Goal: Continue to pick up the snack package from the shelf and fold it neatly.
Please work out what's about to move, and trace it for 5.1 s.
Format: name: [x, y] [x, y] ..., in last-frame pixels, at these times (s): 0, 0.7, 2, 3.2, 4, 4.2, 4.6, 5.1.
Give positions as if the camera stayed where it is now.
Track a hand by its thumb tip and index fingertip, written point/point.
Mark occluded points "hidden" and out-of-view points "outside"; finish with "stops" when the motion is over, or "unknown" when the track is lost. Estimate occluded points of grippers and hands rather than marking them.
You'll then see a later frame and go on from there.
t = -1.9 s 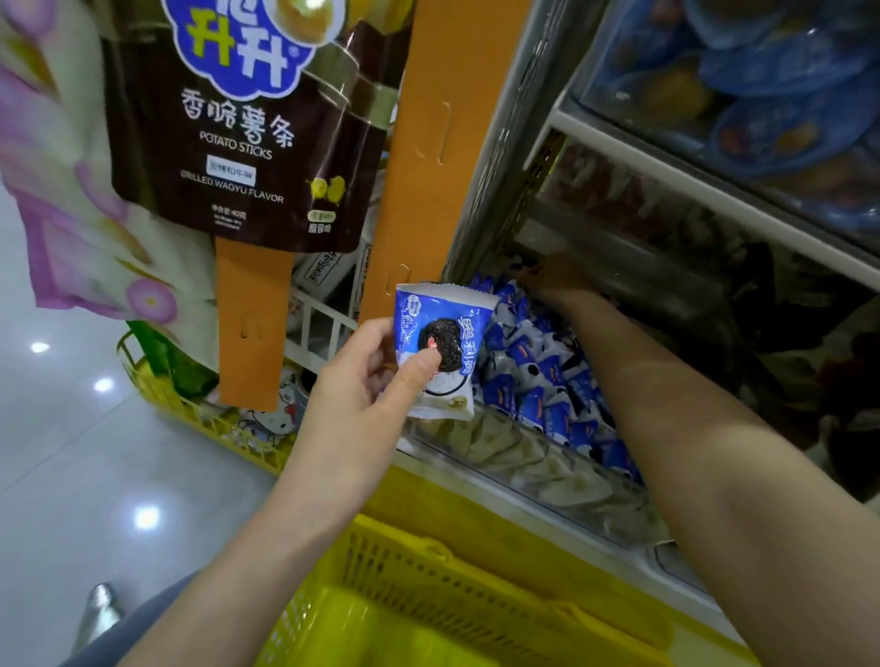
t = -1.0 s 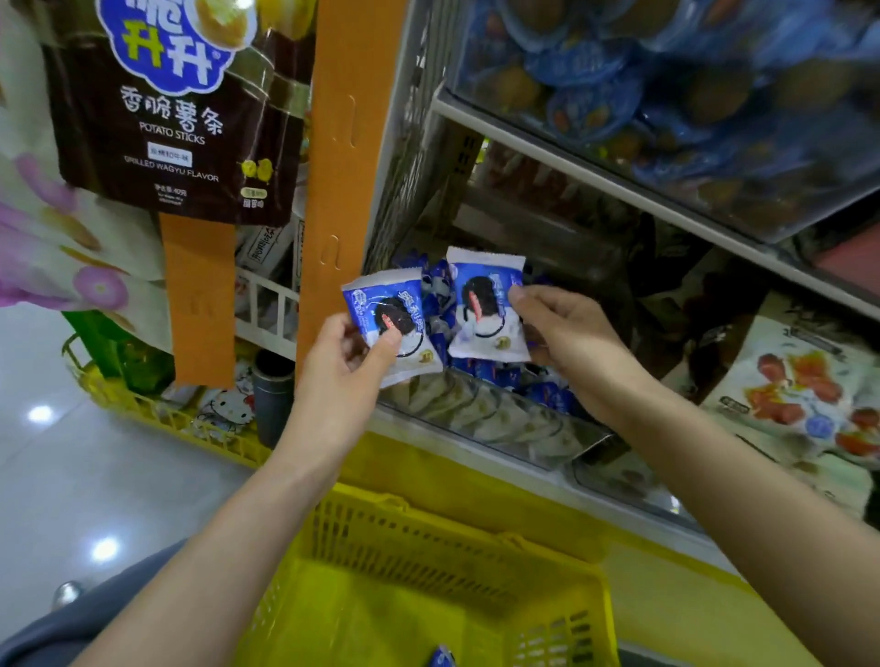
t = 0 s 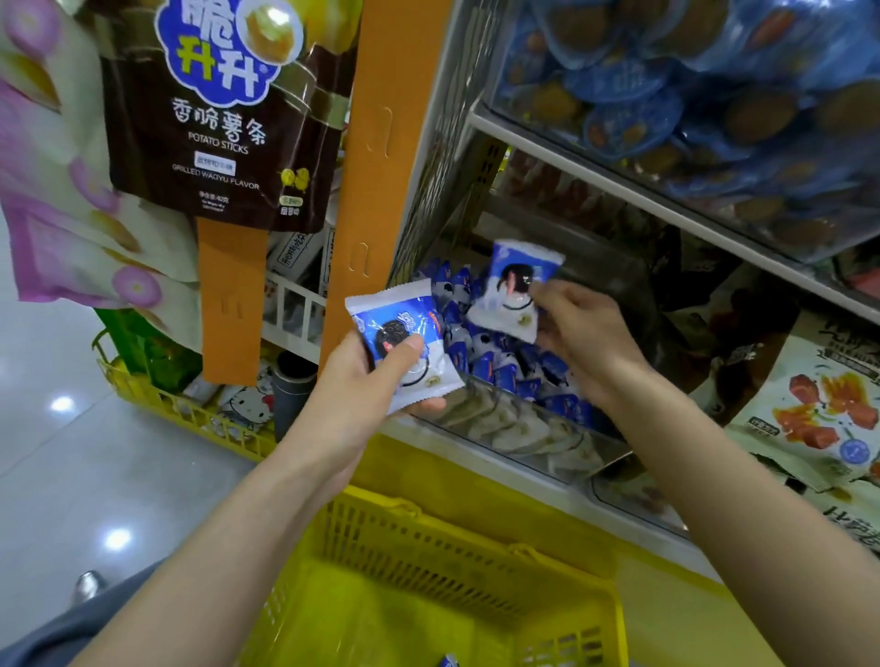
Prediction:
blue and white Oreo packet: [514, 290] [473, 255] hidden hidden hidden hidden hidden hidden
blue and white Oreo packet: [406, 345] [389, 325] [417, 358] [508, 422] [500, 441] [502, 429] [530, 448] [499, 385]
left hand: [421, 336]/[430, 314] [402, 320]/[408, 307] [416, 338]/[433, 338] [473, 383]/[482, 388] [487, 408]/[497, 391] [485, 401]/[487, 372] [532, 427]/[533, 423] [493, 388]/[485, 363]
right hand: [528, 286]/[516, 296] [468, 260]/[475, 262] [471, 292]/[455, 291] [534, 438]/[537, 409] [528, 479]/[519, 453] [524, 480]/[523, 443] [543, 404]/[540, 393] [499, 398]/[497, 378]

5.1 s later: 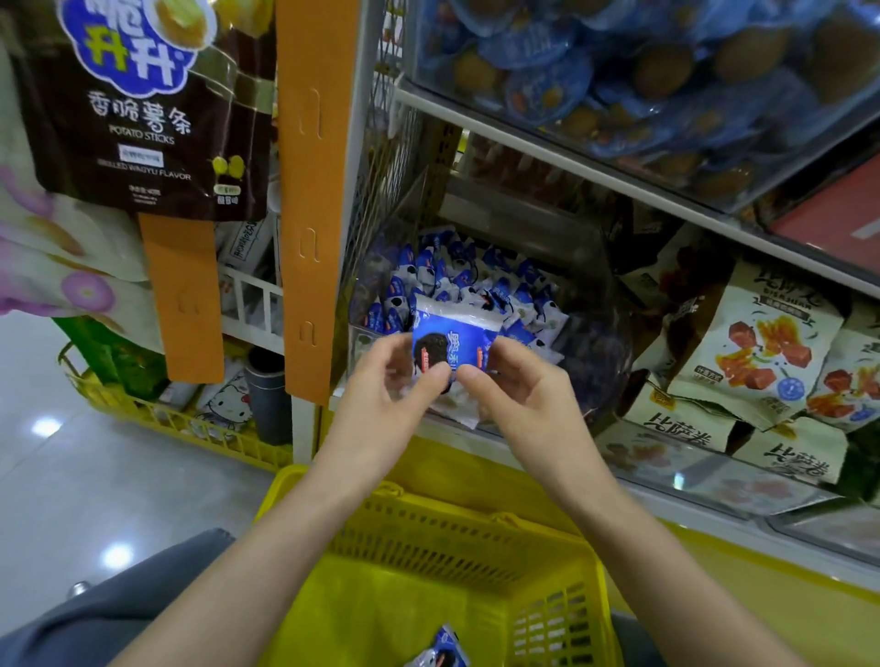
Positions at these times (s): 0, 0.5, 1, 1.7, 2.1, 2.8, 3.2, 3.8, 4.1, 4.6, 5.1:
blue and white Oreo packet: [452, 355] [415, 353] [415, 359] [423, 346] [437, 292] [405, 305] [406, 304] [450, 313] [449, 327] [490, 235] [462, 240]
blue and white Oreo packet: hidden hidden hidden hidden hidden hidden [497, 213] [408, 319] [400, 309] [387, 323] [397, 321]
left hand: [447, 358]/[441, 336] [423, 346]/[434, 317] [422, 362]/[437, 335] [415, 323]/[414, 319] [441, 278]/[448, 274] [409, 291]/[412, 269] [410, 286]/[413, 277] [436, 307]/[440, 288] [406, 298]/[429, 287] [386, 308]/[401, 296] [397, 306]/[411, 288]
right hand: [452, 367]/[449, 348] [433, 363]/[439, 323] [432, 377]/[442, 349] [400, 397]/[423, 317] [481, 265]/[458, 296] [459, 258]/[462, 263] [510, 221]/[509, 227] [465, 312]/[451, 316] [442, 335]/[431, 316] [495, 244]/[495, 253] [467, 239]/[479, 234]

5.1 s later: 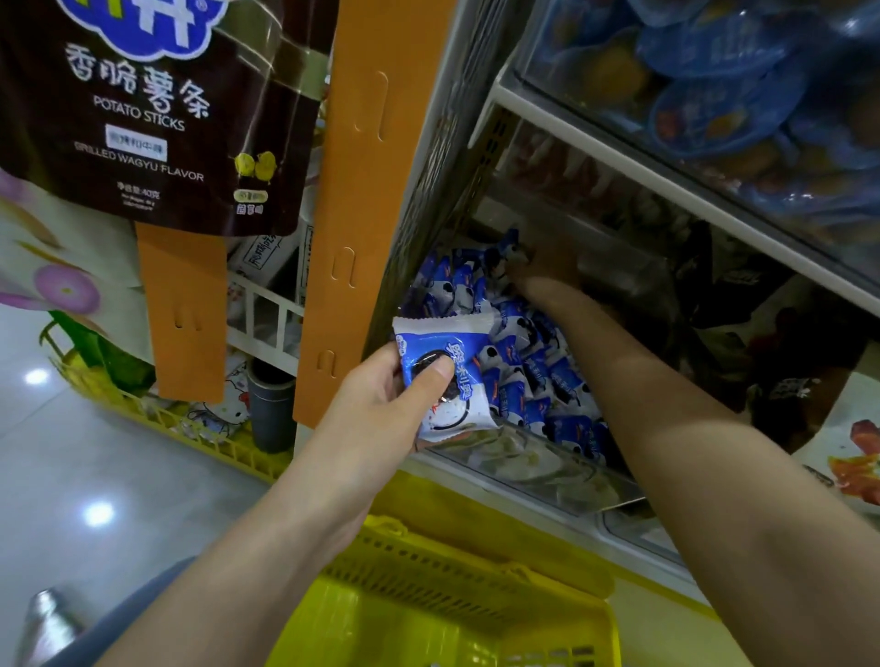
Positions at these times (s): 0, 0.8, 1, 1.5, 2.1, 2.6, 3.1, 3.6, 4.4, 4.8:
blue and white Oreo packet: [447, 375] [443, 375] [446, 371] [461, 381] [488, 456] [536, 412] [483, 438] [457, 364] [447, 349] [447, 357]
left hand: [449, 357]/[467, 335] [445, 354]/[459, 331] [450, 352]/[463, 329] [463, 361]/[472, 338] [493, 393]/[521, 411] [524, 437]/[522, 401] [459, 367]/[471, 399] [474, 370]/[476, 364] [470, 361]/[468, 343] [463, 353]/[466, 346]
right hand: [513, 257]/[524, 250] [489, 278]/[501, 281] [495, 264]/[497, 287] [517, 280]/[488, 319] [505, 416]/[501, 406] [539, 422]/[531, 408] [510, 456]/[512, 414] [512, 391]/[504, 376] [514, 282]/[518, 283] [571, 242]/[574, 253]

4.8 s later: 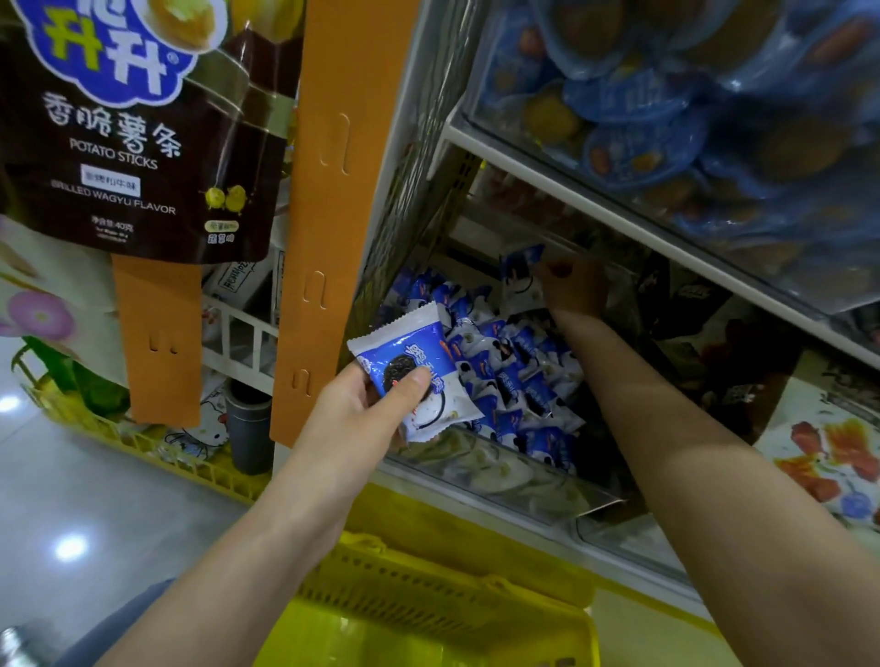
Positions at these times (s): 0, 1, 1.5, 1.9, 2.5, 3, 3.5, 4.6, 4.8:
blue and white Oreo packet: [414, 373] [479, 363] [519, 275] [508, 289] hidden hidden hidden hidden hidden
blue and white Oreo packet: [523, 278] [415, 413] [409, 403] [411, 401] [415, 395] [440, 396] [464, 411] [452, 388] [462, 401]
left hand: [428, 369]/[433, 362] [447, 395]/[462, 367] [437, 385]/[448, 363] [439, 380]/[451, 358] [438, 371]/[437, 351] [454, 376]/[457, 352] [470, 392]/[475, 384] [440, 379]/[443, 335] [463, 399]/[459, 349]
right hand: [538, 260]/[542, 270] [469, 378]/[456, 382] [516, 283]/[522, 279] [499, 301]/[512, 296] [498, 303]/[498, 302] [437, 339]/[432, 355] [491, 357]/[470, 362] [478, 435]/[478, 408] [464, 429]/[472, 385]

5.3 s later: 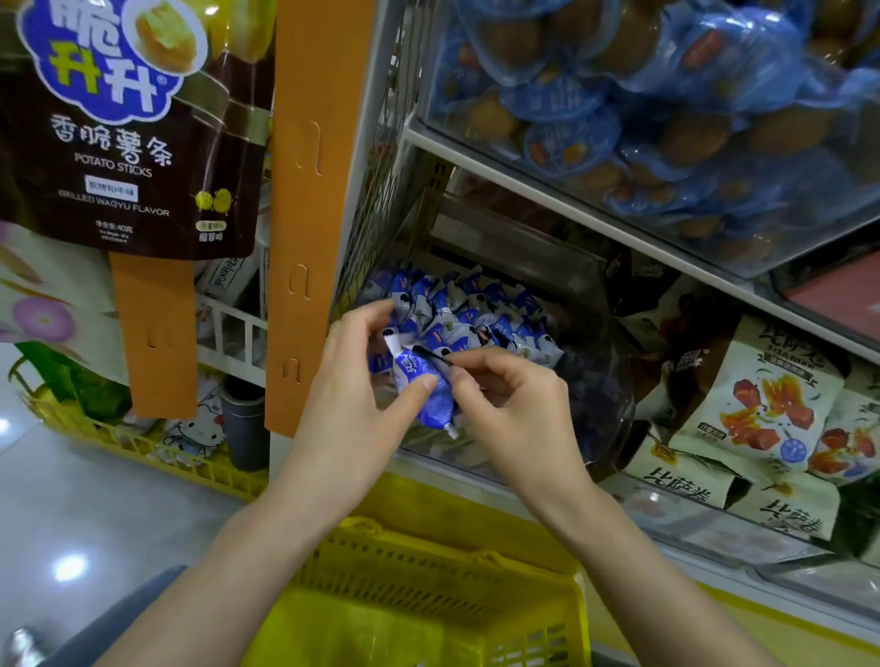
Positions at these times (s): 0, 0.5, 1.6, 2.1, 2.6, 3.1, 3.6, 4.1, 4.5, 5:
blue and white Oreo packet: [424, 386] [430, 357] [406, 306] [411, 306] [411, 340] [417, 287] [456, 287] [513, 263] [496, 295] hidden
blue and white Oreo packet: hidden hidden hidden [500, 285] [499, 293] [429, 353] [436, 337] [415, 343] stops
left hand: [439, 373]/[416, 304] [443, 363]/[440, 329] [405, 319]/[406, 296] [407, 317]/[410, 295] [412, 334]/[390, 293] [434, 330]/[423, 304] [412, 324]/[415, 333] [407, 325]/[400, 311] [412, 327]/[418, 308] [419, 330]/[416, 298]
right hand: [449, 369]/[436, 360] [478, 300]/[461, 300] [487, 302]/[500, 294] [497, 287]/[512, 277] [512, 286]/[504, 277] [477, 318]/[463, 302] [455, 307]/[433, 330] [514, 254]/[519, 257] [493, 296]/[502, 297] [483, 247]/[465, 272]

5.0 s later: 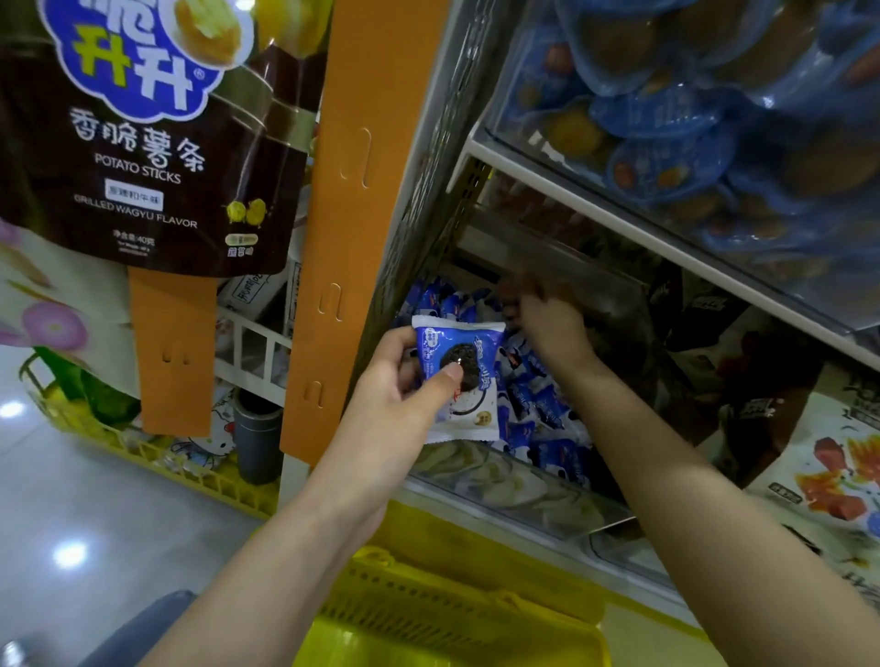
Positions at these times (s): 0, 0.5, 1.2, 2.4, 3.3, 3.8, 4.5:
blue and white Oreo packet: [459, 378] [476, 417] [504, 375] [502, 438] [461, 339] [453, 343] hidden
blue and white Oreo packet: hidden hidden hidden hidden hidden [555, 288] [489, 366]
left hand: [459, 361]/[457, 325] [461, 350]/[467, 385] [447, 375]/[452, 368] [556, 466]/[539, 335] [466, 308]/[468, 306] [462, 316]/[461, 301] [494, 335]/[491, 328]
right hand: [523, 266]/[501, 292] [478, 366]/[469, 363] [569, 377]/[558, 368] [502, 419]/[490, 440] [531, 317]/[536, 320] [582, 276]/[572, 279] [513, 365]/[502, 343]

